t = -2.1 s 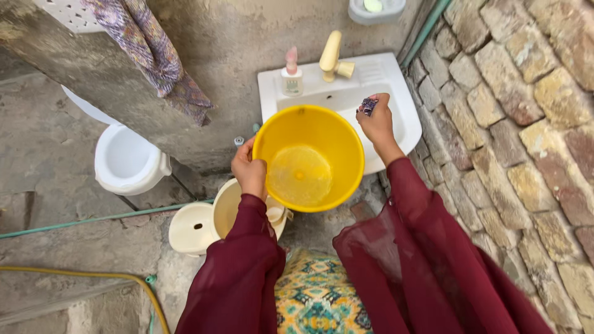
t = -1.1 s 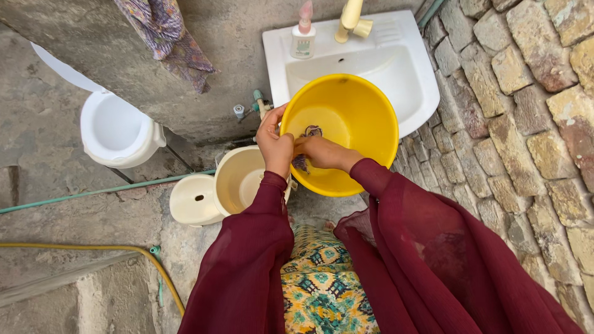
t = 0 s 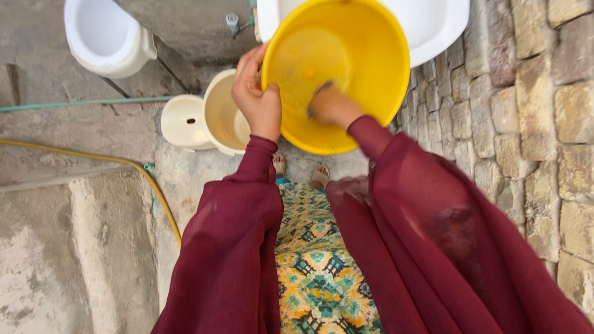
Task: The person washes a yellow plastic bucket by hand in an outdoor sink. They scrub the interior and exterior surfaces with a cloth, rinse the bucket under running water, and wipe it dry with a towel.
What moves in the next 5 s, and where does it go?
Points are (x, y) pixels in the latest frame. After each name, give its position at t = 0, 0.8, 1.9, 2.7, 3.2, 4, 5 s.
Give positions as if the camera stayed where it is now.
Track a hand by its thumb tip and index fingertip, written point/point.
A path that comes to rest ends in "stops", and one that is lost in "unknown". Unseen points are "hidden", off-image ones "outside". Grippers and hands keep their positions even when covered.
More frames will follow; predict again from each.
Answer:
yellow plastic bucket: (335, 74) (345, 79) (333, 33) (326, 44) (317, 32) (318, 35) (324, 37)
small dark purple scrubbing rag: (320, 97) (309, 44) (287, 70) outside (397, 8) outside outside
left hand: (270, 85)/(269, 45) (283, 78)/(288, 39) (262, 1)/outside (272, 47)/(268, 3) (261, 34)/outside (263, 37)/outside (271, 52)/(258, 16)
right hand: (317, 116)/(314, 112) (317, 71)/(315, 50) (279, 58)/(272, 36) outside (407, 13)/(405, 19) outside outside

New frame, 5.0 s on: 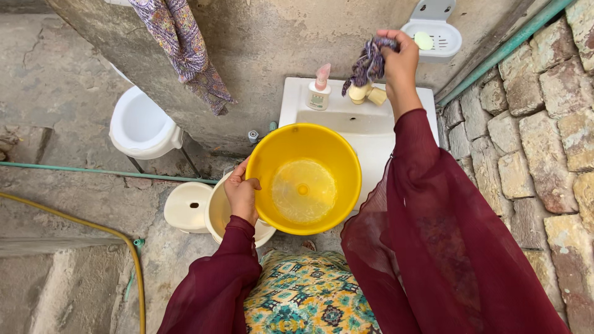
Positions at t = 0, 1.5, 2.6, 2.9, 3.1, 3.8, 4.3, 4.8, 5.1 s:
yellow plastic bucket: (303, 179) (218, 184) (136, 189) (119, 198) (113, 193) (103, 158) (108, 149) (128, 192) (148, 217)
small dark purple scrubbing rag: (369, 61) (337, 76) stops
large purple patterned towel: (184, 48) (184, 48) (184, 48) (184, 48) (140, 35) (173, 124) (199, 197) (146, 229) (161, 257)
left hand: (259, 184)/(254, 156) (173, 209)/(156, 176) (95, 215)/(72, 187) (77, 226)/(55, 198) (73, 220)/(52, 192) (62, 169)/(52, 137) (67, 164)/(58, 131) (112, 184)/(118, 155) (130, 203)/(137, 173)
right hand: (383, 50)/(379, 36) (290, 175)/(286, 172) (125, 82)/(121, 62) (103, 50)/(100, 30) (108, 37)/(115, 20) unknown

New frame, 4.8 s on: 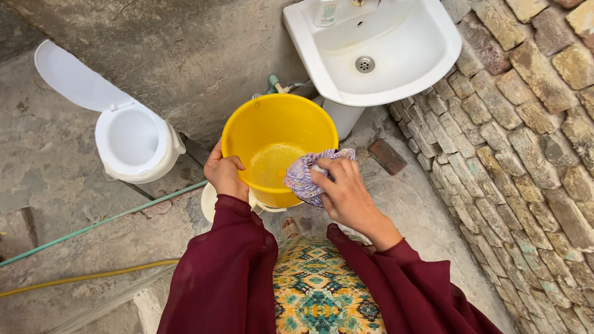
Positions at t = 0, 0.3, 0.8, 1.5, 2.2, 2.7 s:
yellow plastic bucket: (279, 148) (312, 160) (404, 161) (451, 207) (436, 154) (476, 112)
large purple patterned towel: (313, 174) (341, 190) (421, 208) (470, 226) (515, 106) (470, 106)
left hand: (239, 164)/(228, 134) (269, 169)/(259, 140) (352, 165)/(330, 140) (463, 224)/(452, 201) (415, 126)/(416, 126) (435, 92)/(442, 96)
right hand: (322, 196)/(312, 173) (343, 210)/(334, 187) (429, 221)/(426, 196) (487, 224)/(475, 198) (583, 137)/(565, 105) (454, 140)/(486, 92)

